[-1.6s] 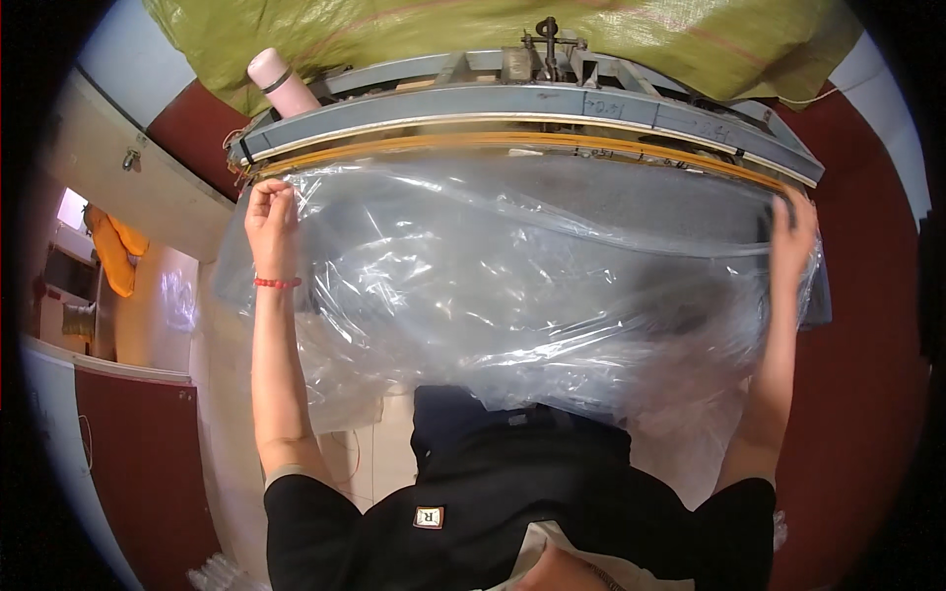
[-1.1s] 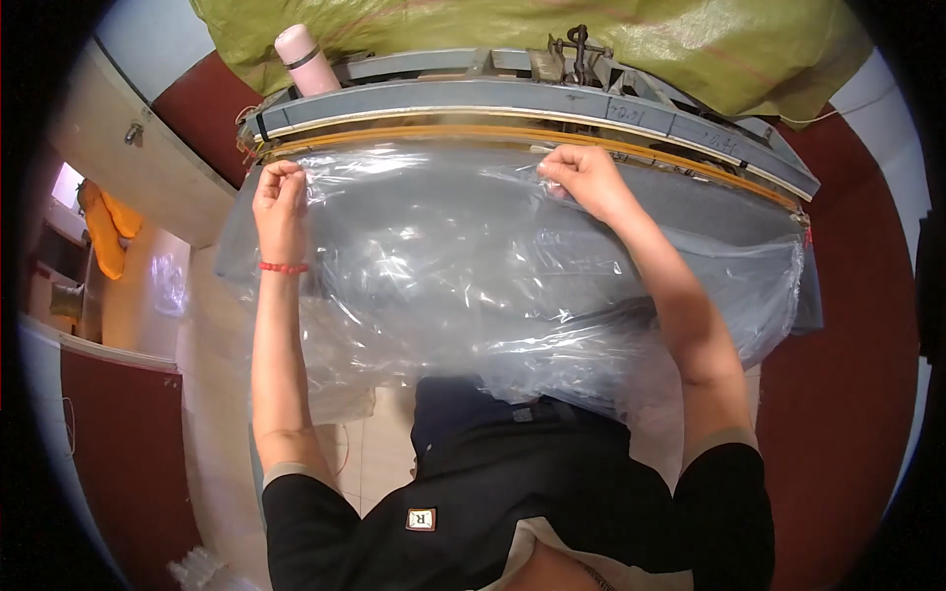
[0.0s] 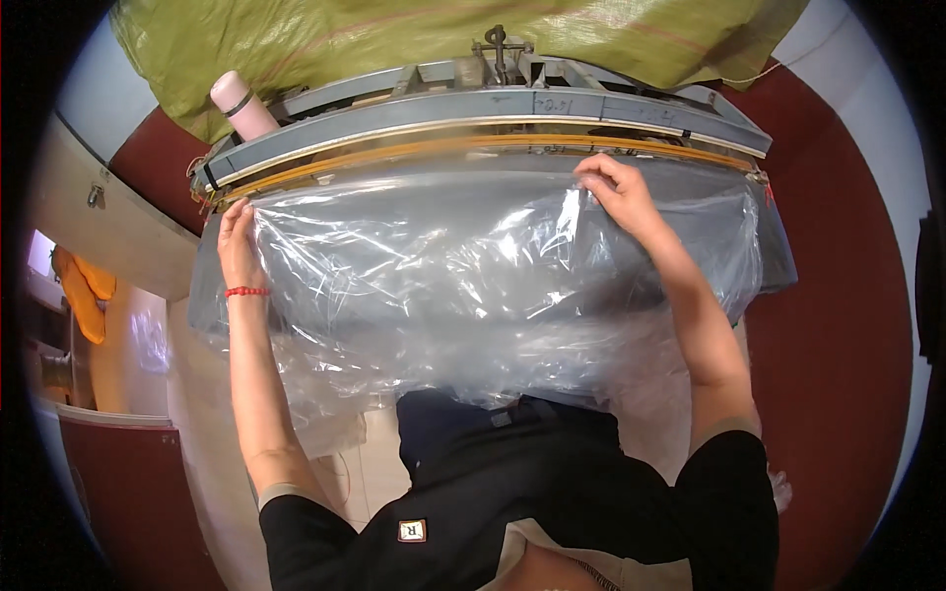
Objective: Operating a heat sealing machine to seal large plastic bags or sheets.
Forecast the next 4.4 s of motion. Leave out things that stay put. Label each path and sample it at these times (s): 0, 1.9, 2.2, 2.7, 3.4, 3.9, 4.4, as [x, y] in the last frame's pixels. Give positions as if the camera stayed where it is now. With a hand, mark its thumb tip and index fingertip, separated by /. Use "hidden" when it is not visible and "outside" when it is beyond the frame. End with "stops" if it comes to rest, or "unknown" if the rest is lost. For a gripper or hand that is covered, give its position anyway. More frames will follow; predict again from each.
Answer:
large clear plastic sheet: [495, 288] [495, 259] [482, 265] [456, 289] [486, 306] [492, 305] [499, 286]
left hand: [248, 209]/[245, 200] [299, 173]/[296, 176] [286, 186]/[281, 186] [259, 218]/[250, 215] [334, 285]/[313, 249] [356, 305]/[358, 291] [344, 186]/[338, 185]
right hand: [588, 186]/[582, 178] [612, 151]/[621, 149] [659, 160]/[668, 153] [417, 184]/[424, 186] [704, 225]/[708, 226] stops

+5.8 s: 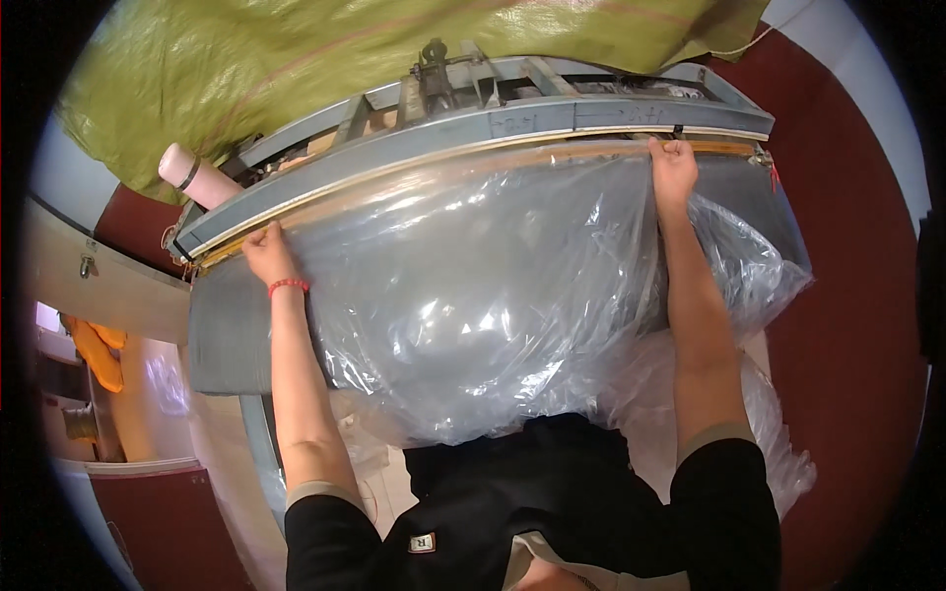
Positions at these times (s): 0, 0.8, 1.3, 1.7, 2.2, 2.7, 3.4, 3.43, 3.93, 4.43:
large clear plastic sheet: [495, 295] [501, 339] [455, 401] [458, 397] [457, 377] [467, 307] [377, 346] [381, 344] [406, 346] [291, 485]
left hand: [273, 220]/[269, 229] [312, 293]/[302, 287] [382, 324]/[379, 323] [383, 333]/[356, 308] [227, 404]/[227, 395] [241, 307]/[218, 294] [194, 408]/[195, 400] [210, 419]/[209, 413] [287, 507]/[284, 508] [296, 516]/[289, 517]
right hand: [656, 142]/[665, 150] [705, 275]/[709, 283] [544, 309]/[548, 296] [371, 241]/[373, 238] [735, 162]/[726, 161] [775, 204]/[778, 206] [788, 168]/[800, 177] [788, 167]/[800, 174] [667, 108]/[668, 100] [326, 525]/[283, 502]

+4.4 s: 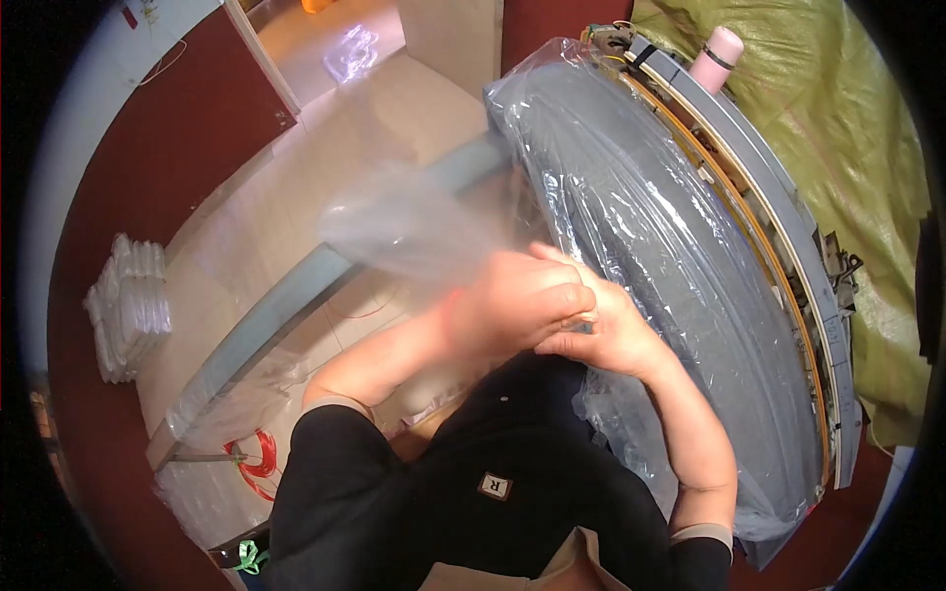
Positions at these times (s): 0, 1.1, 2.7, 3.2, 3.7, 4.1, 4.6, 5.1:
large clear plastic sheet: [636, 295] [591, 247] [726, 456] [727, 456] [647, 375] [681, 378] [689, 386] [722, 389]
left hand: [581, 308]/[579, 300] [238, 270]/[240, 249] [755, 375]/[752, 374] [736, 349]/[731, 346] [708, 245]/[706, 236] [713, 227]/[712, 220] [714, 233]/[715, 226] [701, 148]/[698, 158]
right hand: [554, 338]/[546, 272] [776, 294]/[765, 281] [802, 464]/[795, 466] [790, 512]/[788, 519] [792, 521]/[793, 522] [790, 522]/[792, 524] [789, 559]/[787, 556] [822, 502]/[818, 505]

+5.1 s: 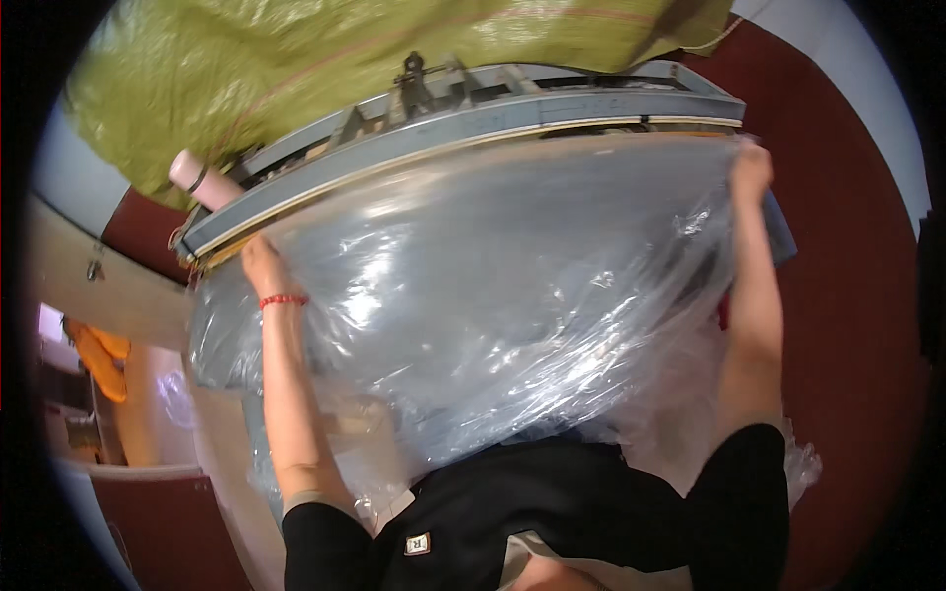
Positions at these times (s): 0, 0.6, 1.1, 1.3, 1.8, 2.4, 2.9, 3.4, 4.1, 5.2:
large clear plastic sheet: [495, 303] [464, 293] [453, 301] [438, 324] [450, 354] [514, 345] [511, 344] [470, 330] [487, 333] [476, 301]
left hand: [261, 235]/[271, 239] [239, 246]/[245, 255] [232, 255]/[238, 260] [220, 283]/[216, 284] [269, 355]/[244, 329] [349, 333]/[349, 304] [330, 360]/[322, 316] [299, 350]/[268, 300] [334, 345]/[308, 307] [220, 263]/[223, 271]
right hand: [746, 143]/[748, 147] [676, 130]/[682, 136] [686, 130]/[690, 136] [583, 104]/[599, 89] [592, 186]/[601, 185] [720, 194]/[727, 200] [718, 196]/[726, 200] [726, 194]/[733, 200] [746, 202]/[753, 210] [688, 134]/[688, 138]

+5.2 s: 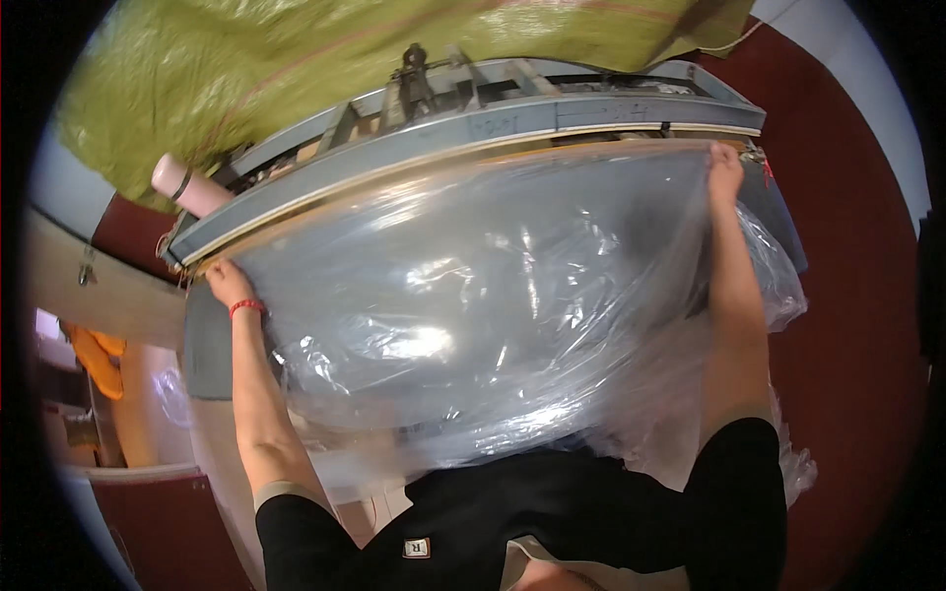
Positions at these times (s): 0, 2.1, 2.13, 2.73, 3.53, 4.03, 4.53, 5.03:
large clear plastic sheet: [488, 310] [417, 384] [426, 377] [468, 380] [441, 407] [483, 385] [493, 425] [453, 343]
left hand: [221, 257]/[224, 265] [155, 382]/[140, 370] [161, 370]/[147, 354] [405, 194]/[398, 193] [365, 248]/[347, 254] [382, 446]/[397, 445] [225, 464]/[226, 451] [211, 360]/[196, 351]
right hand: [712, 145]/[712, 148] [500, 185]/[500, 164] [498, 179]/[498, 156] [458, 175]/[466, 184] [384, 238]/[388, 237] [619, 163]/[613, 155] [849, 282]/[846, 278] [785, 206]/[787, 211]

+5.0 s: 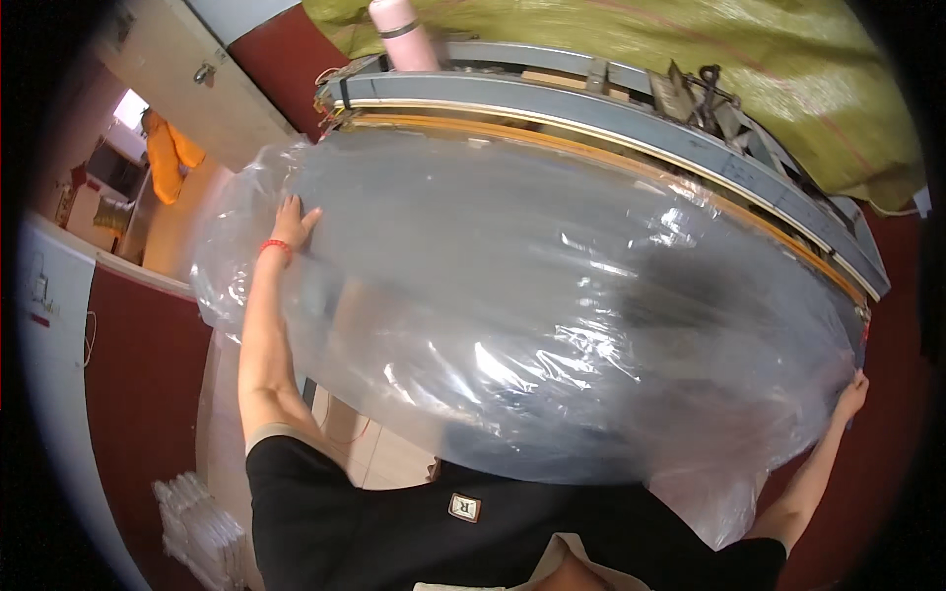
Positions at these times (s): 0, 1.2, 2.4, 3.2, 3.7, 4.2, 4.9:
large clear plastic sheet: [540, 318] [677, 370] [581, 393] [568, 328] [593, 338] [667, 335] [670, 316]
left hand: [312, 212]/[298, 196] [749, 479]/[778, 447] [218, 283]/[232, 285] [447, 232]/[450, 191] [456, 175]/[446, 172] [383, 105]/[391, 112] [384, 120]/[382, 129]
right hand: [861, 369]/[859, 374] [856, 354]/[849, 357] [860, 354]/[857, 356] [862, 376]/[861, 378] [874, 402]/[868, 398] [888, 356]/[885, 351] [858, 297]/[859, 303]

